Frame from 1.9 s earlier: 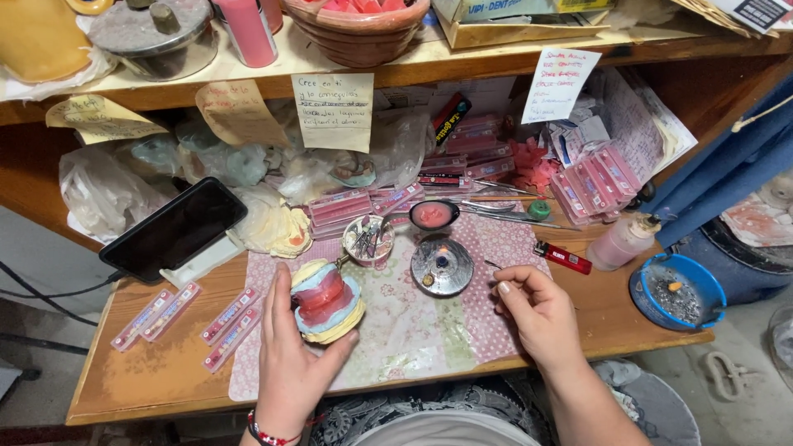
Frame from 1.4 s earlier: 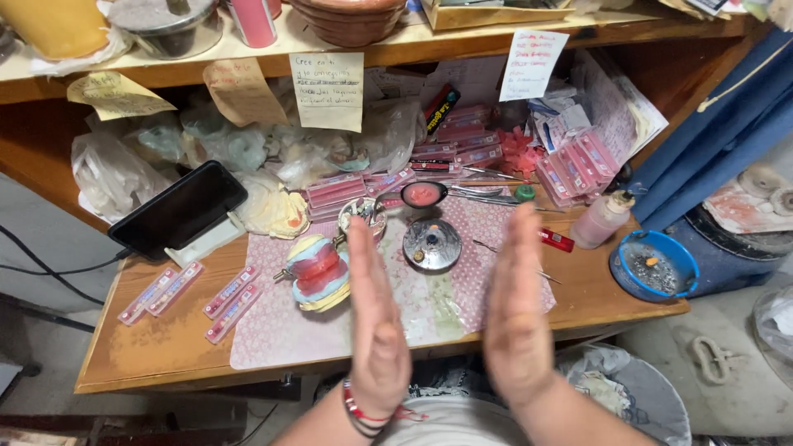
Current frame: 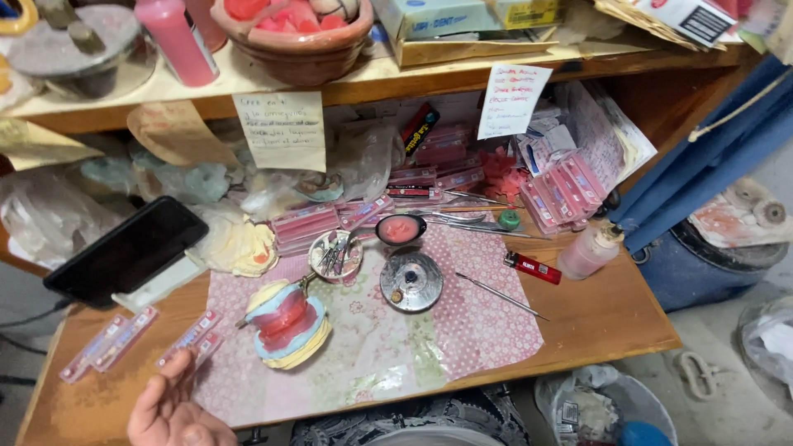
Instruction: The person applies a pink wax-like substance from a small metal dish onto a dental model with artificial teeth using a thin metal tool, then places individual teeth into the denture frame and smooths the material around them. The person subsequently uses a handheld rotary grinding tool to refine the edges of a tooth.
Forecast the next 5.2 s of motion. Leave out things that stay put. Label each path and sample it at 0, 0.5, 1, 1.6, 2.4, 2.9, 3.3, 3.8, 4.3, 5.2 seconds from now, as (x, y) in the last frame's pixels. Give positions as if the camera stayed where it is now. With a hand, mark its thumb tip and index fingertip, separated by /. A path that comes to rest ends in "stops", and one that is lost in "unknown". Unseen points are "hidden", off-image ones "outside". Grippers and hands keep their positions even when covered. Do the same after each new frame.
dental model on hinged brass articulator: (287, 323) (287, 323) (287, 323) (282, 331) (308, 349) stops
thin metal wax tool: (501, 296) (501, 296) (501, 296) (491, 288) (491, 281) (491, 281) (491, 281) (486, 288) (493, 287) (463, 296)
left hand: (194, 419)/(157, 384) (218, 418)/(181, 375) (254, 410)/(196, 342) (298, 358)/(261, 298) (324, 376)/(288, 314) (323, 375)/(287, 314) (327, 376)/(288, 311) (322, 378)/(288, 314) (322, 388)/(291, 319) (324, 385)/(287, 314)

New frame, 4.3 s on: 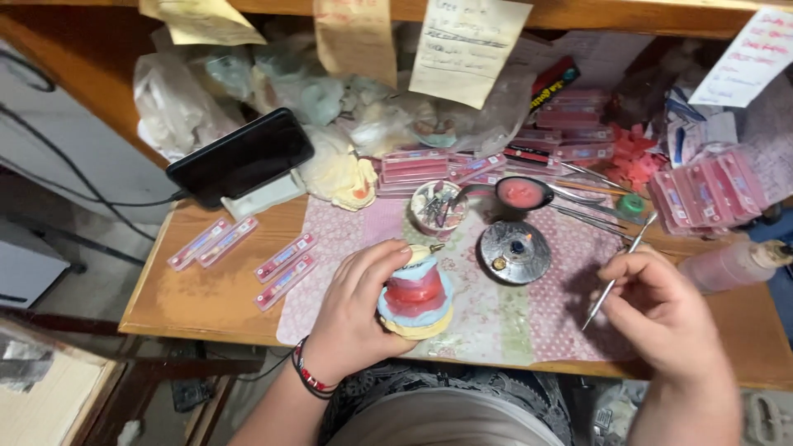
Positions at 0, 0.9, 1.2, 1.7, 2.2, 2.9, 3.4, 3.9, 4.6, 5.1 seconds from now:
dental model on hinged brass articulator: (415, 292) (417, 292) (417, 291) (416, 291) (416, 289) (409, 292) (402, 284) (397, 274) stops
thin metal wax tool: (619, 271) (584, 273) (582, 278) (575, 276) (573, 273) (571, 273) (574, 276) (499, 343) (493, 366) (483, 377)
left hand: (422, 329)/(409, 256) (424, 327)/(406, 250) (426, 327)/(405, 247) (425, 330)/(405, 248) (420, 298)/(426, 247) (394, 265)/(406, 228) (394, 256)/(386, 215) (388, 268)/(362, 207) (379, 266)/(360, 214) (443, 350)/(426, 297)
right hand: (603, 295)/(605, 277) (585, 271)/(571, 263) (580, 279)/(569, 266) (569, 280)/(558, 265) (567, 272)/(558, 259) (571, 272)/(557, 262) (575, 271)/(558, 253) (473, 337)/(497, 335) (458, 347)/(480, 358) (446, 352)/(466, 369)

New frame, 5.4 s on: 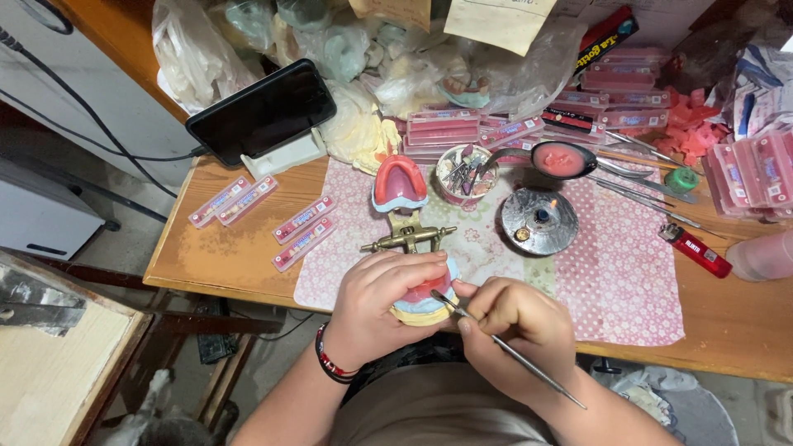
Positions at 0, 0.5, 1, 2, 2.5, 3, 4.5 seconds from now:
thin metal wax tool: (508, 349) (511, 344) (495, 359) (476, 355) (464, 357) (488, 351) (504, 308)
left hand: (457, 315)/(443, 270) (456, 315)/(444, 271) (456, 317)/(445, 270) (450, 309)/(445, 271) (443, 307)/(445, 271) (450, 309)/(443, 270) (456, 319)/(437, 275)
right hand: (462, 320)/(491, 342) (463, 318)/(496, 339) (458, 328)/(482, 347) (449, 326)/(472, 344) (442, 330)/(457, 342) (451, 309)/(477, 336) (449, 289)/(491, 312)

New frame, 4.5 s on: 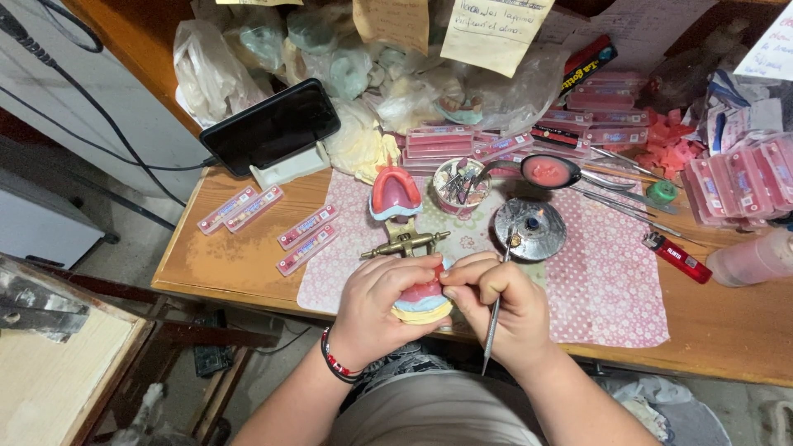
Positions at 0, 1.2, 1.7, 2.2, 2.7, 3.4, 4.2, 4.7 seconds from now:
thin metal wax tool: (497, 304) (625, 188) (649, 226) (600, 256) (595, 260) (564, 298) (467, 344) (470, 345)
left hand: (453, 316)/(435, 273) (451, 324)/(416, 278) (446, 331)/(429, 269) (450, 311)/(449, 263) (456, 312)/(448, 262) (459, 317)/(444, 263) (458, 308)/(447, 263) (454, 309)/(448, 263)
right hand: (446, 287)/(485, 308) (584, 166)/(625, 169) (649, 204)/(606, 185) (585, 240)/(583, 235) (587, 245)/(578, 242) (544, 285)/(540, 265) (454, 331)/(450, 324) (456, 336)/(451, 326)

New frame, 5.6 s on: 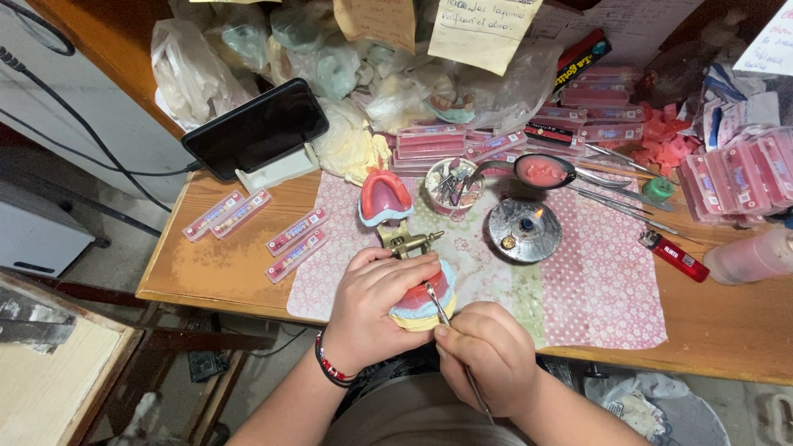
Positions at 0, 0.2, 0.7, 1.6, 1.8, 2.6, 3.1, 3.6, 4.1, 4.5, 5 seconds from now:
dental model on hinged brass articulator: (404, 248) (405, 247) (404, 249) (403, 248) (402, 248) (404, 249) (403, 247) (403, 248) (392, 242) stops
thin metal wax tool: (460, 353) (463, 354) (464, 333) (490, 350) (473, 355) (617, 243) (610, 236) (655, 248) (597, 263) stops
left hand: (445, 312)/(439, 269) (446, 313)/(439, 269) (448, 314)/(438, 268) (443, 312)/(437, 267) (444, 312)/(438, 269) (446, 319)/(435, 272) (446, 321)/(434, 269) (443, 320)/(433, 270) (420, 319)/(419, 265) (417, 323)/(383, 241) (286, 268)/(279, 249)
right hand: (445, 344)/(440, 332) (448, 347)/(443, 335) (462, 344)/(455, 334) (465, 337)/(456, 332) (458, 340)/(449, 333) (588, 233)/(601, 222) (589, 236)/(591, 220) (625, 268)/(633, 226) (601, 272)/(597, 262) (609, 261)/(607, 260) (625, 258)/(629, 264)

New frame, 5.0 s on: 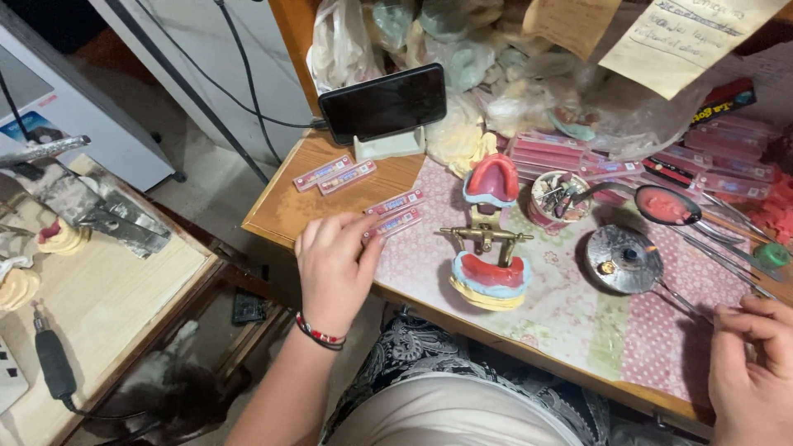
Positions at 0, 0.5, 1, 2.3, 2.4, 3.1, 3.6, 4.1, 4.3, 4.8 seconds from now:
pink denture teeth case: (393, 225) (362, 215) hidden (344, 198) stops
pink denture teeth case: (394, 204) (394, 204) (394, 204) (476, 356) (503, 375) (622, 338) (623, 334) (649, 384) (555, 358) (385, 224)
left hand: (384, 238)/(381, 219) (361, 234)/(355, 229) (389, 214)/(384, 194) (451, 365)/(475, 332) (479, 383)/(501, 348) (615, 352)/(611, 328) (618, 351)/(625, 307) (630, 394)/(622, 347) (527, 362)/(515, 337) (380, 243)/(372, 212)
right hand: (723, 318)/(728, 325) (738, 318)/(735, 324) (733, 327)/(726, 326) (550, 385)/(549, 353) (555, 395)/(553, 353) (640, 350)/(639, 329) (641, 330)/(644, 327) (697, 360)/(681, 335) (720, 398)/(694, 340) (604, 333)/(597, 296)

